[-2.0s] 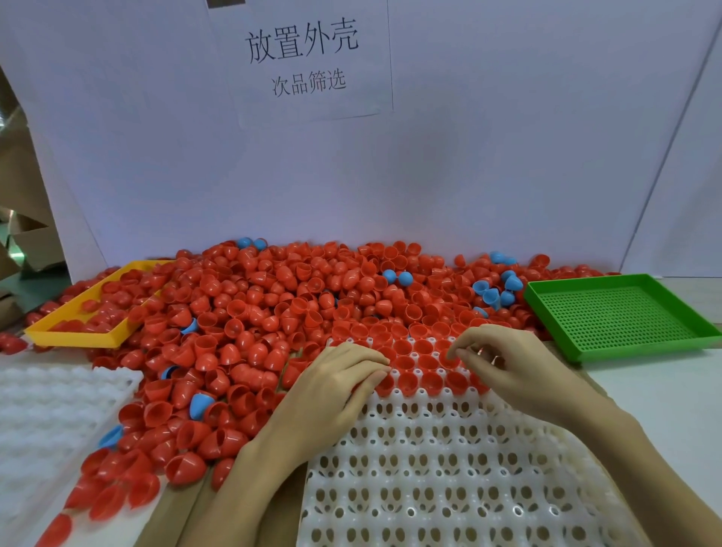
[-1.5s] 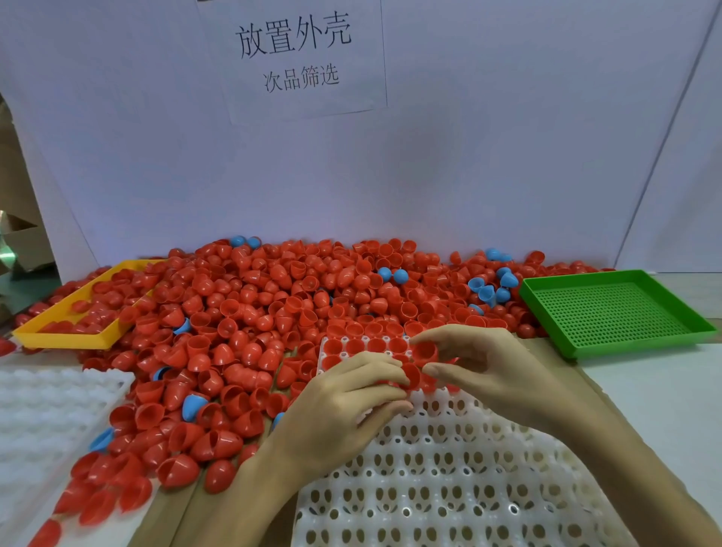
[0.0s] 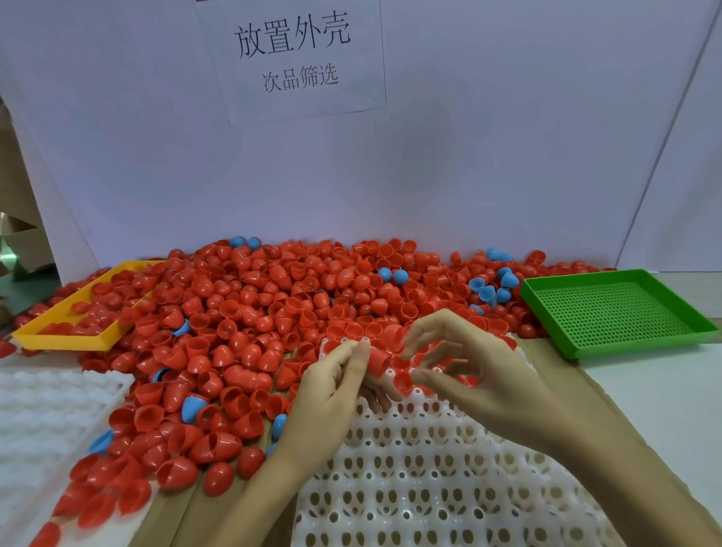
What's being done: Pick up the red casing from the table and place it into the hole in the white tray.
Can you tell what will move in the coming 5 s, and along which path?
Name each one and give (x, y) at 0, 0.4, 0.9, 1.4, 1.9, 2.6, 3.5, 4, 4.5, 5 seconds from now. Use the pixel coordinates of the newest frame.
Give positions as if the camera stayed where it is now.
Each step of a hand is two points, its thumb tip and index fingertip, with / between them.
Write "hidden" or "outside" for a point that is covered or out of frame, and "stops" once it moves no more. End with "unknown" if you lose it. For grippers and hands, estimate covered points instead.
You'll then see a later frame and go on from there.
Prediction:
red casing: (376, 361) (405, 383) (494, 360) (502, 379) (502, 379) hidden hidden hidden hidden hidden
red casing: hidden hidden hidden hidden hidden (333, 336) (377, 359) (413, 339) (518, 360) hidden
left hand: (365, 341)/(390, 371) (390, 362)/(406, 387) (357, 344)/(373, 365) (327, 339)/(328, 321) (319, 333)/(310, 309) (347, 348)/(331, 324) (376, 351)/(391, 328) (390, 356)/(405, 335) (349, 333)/(362, 328) (297, 354)/(295, 348)
right hand: (414, 373)/(409, 345) (411, 378)/(395, 371) (504, 350)/(470, 339) (518, 345)/(481, 358) (501, 347)/(466, 362) (472, 350)/(440, 365) (429, 356)/(409, 326) (424, 369)/(414, 346) (507, 360)/(514, 363) (490, 340)/(489, 342)

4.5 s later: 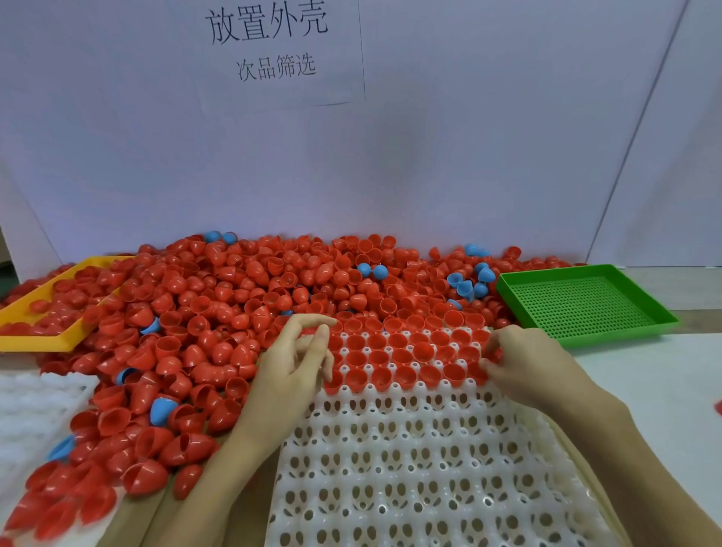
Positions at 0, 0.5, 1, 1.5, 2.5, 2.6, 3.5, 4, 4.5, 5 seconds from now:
red casing: hidden hidden hidden hidden (356, 383) (355, 384) (369, 378) (306, 405) (300, 430) (300, 430)
red casing: hidden hidden hidden hidden (370, 353) (372, 353) (377, 346) (310, 389) (301, 403) (301, 403)
left hand: (325, 328)/(338, 323) (274, 351)/(272, 345) (278, 342)/(267, 332) (305, 303)/(308, 288) (358, 351)/(370, 325) (356, 348)/(369, 331) (363, 368)/(379, 356) (305, 399)/(311, 397) (268, 339)/(265, 334) (255, 339)/(243, 330)
right hand: (483, 353)/(490, 355) (466, 333)/(465, 336) (457, 332)/(453, 339) (455, 334)/(449, 344) (380, 372)/(367, 330) (380, 373)/(371, 341) (384, 362)/(375, 340) (406, 350)/(390, 332) (406, 349)/(390, 338) (405, 350)/(387, 344)

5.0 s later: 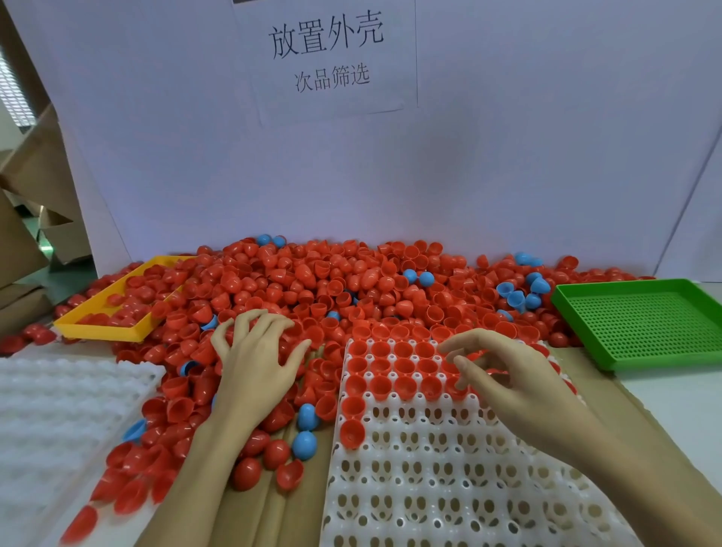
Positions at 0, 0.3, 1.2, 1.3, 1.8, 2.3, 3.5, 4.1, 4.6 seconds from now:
red casing: hidden (368, 337) (415, 347) (411, 349) (404, 366) (409, 356) (380, 407) stops
red casing: hidden hidden (416, 380) (410, 374) (431, 361) (437, 376) (381, 436) stops
left hand: (306, 341)/(294, 331) (356, 349)/(337, 347) (416, 375)/(418, 357) (408, 372)/(412, 355) (412, 366)/(419, 357) (402, 357)/(393, 346) (326, 344)/(323, 340) (274, 330)/(260, 311) (270, 339)/(270, 334)
right hand: (459, 361)/(441, 354) (442, 376)/(430, 353) (428, 391)/(414, 365) (436, 380)/(408, 355) (436, 369)/(426, 348) (442, 351)/(441, 404) (441, 370)/(425, 384) stops

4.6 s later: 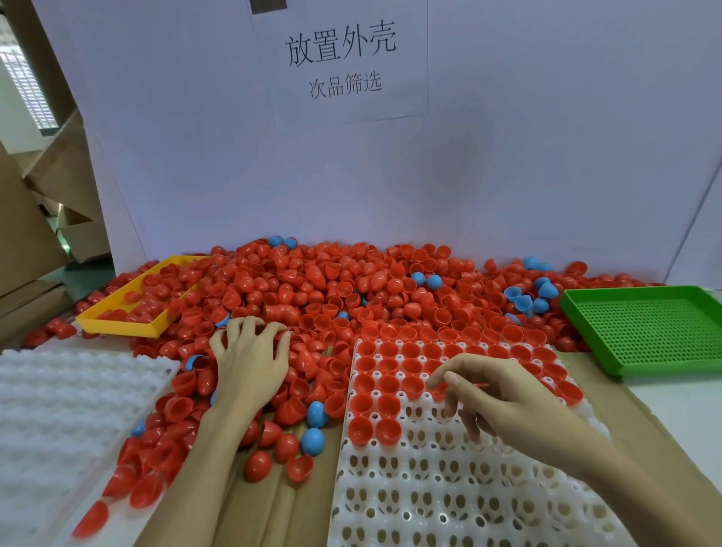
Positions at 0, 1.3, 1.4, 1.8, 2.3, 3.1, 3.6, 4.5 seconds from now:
red casing: hidden (442, 363) (438, 354) (435, 362) (419, 404) stops
red casing: hidden (423, 380) (416, 372) (424, 387) (429, 430) (418, 431) stops
red casing: hidden hidden hidden hidden hidden hidden (387, 351) (438, 371)
red casing: hidden hidden hidden hidden hidden hidden (364, 348) (411, 370)
left hand: (281, 338)/(281, 333) (437, 380)/(427, 368) (432, 375)/(420, 365) (449, 410)/(424, 374) (359, 335)/(365, 347) (285, 345)/(284, 338) (373, 362)/(379, 334) (420, 384)/(416, 356)
right hand: (447, 374)/(430, 388) (449, 356)/(450, 364) (449, 358)/(460, 350) (432, 384)/(431, 368) (427, 420)/(422, 413) (434, 396)/(423, 403) (435, 388)/(428, 337) (432, 390)/(431, 348)

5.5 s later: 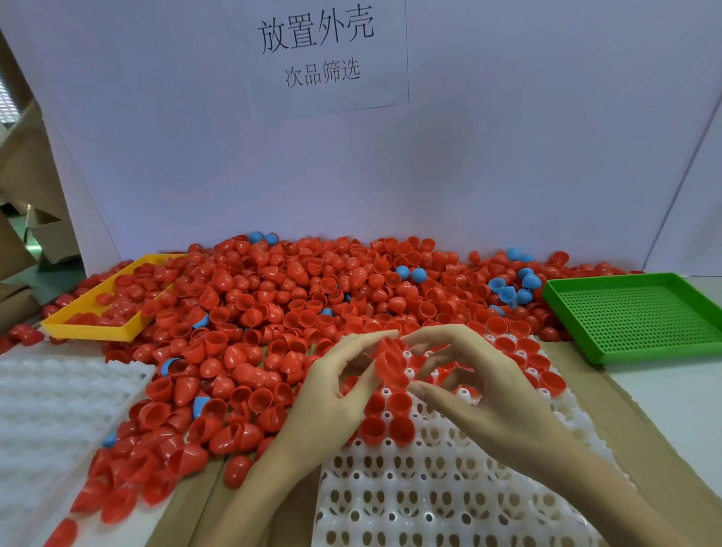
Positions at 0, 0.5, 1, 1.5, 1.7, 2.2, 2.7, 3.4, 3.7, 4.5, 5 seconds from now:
red casing: (390, 352) (409, 370) (415, 376) (422, 382) (428, 399) stops
red casing: (390, 372) (391, 349) (402, 364) (424, 406) (429, 429) (432, 430) (431, 426) stops
left hand: (387, 359)/(399, 332) (401, 365)/(396, 328) (389, 344)/(412, 375) (362, 337)/(381, 349) (301, 340)/(301, 333) (275, 341)/(262, 327) (278, 339)/(277, 317) (276, 340)/(278, 321) (280, 340)/(286, 322) (283, 336)/(286, 322) (285, 333)/(268, 317)
right hand: (412, 387)/(409, 345) (423, 373)/(421, 380) (420, 379)/(416, 358) (420, 395)/(420, 395) (422, 417)/(421, 412) (421, 415)/(420, 413) (421, 408)/(419, 404) stops

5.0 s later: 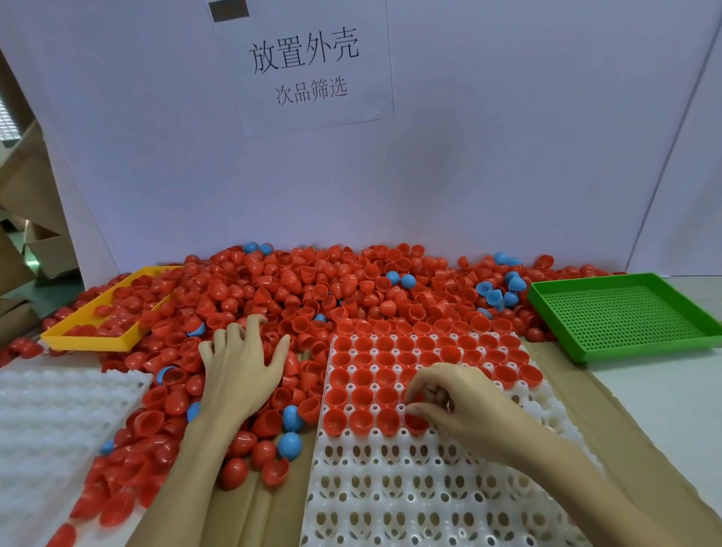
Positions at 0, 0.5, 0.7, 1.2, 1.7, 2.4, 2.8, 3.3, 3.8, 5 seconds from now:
red casing: hidden (354, 351) (392, 361) (400, 361) hidden hidden hidden (417, 357) (414, 351) (411, 342)
red casing: hidden (330, 347) (365, 361) (374, 360) hidden hidden hidden hidden hidden hidden
red casing: hidden hidden hidden hidden hidden hidden (330, 297) (387, 358) (386, 353) (402, 368)
left hand: (278, 339)/(262, 324) (352, 356)/(345, 319) (387, 370)/(373, 336) (390, 374)/(376, 340) (285, 352)/(273, 331) (315, 322)/(324, 316) (329, 310)/(336, 285) (407, 369)/(398, 328) (398, 367)/(387, 325) (397, 359)/(403, 357)
right hand: (407, 404)/(405, 402) (408, 380)/(401, 371) (397, 383)/(394, 350) (405, 378)/(401, 351) (413, 369)/(403, 343) (414, 373)/(400, 362) (416, 371)/(402, 362) (408, 372)/(405, 346) (408, 371)/(410, 338) (409, 368)/(412, 354)

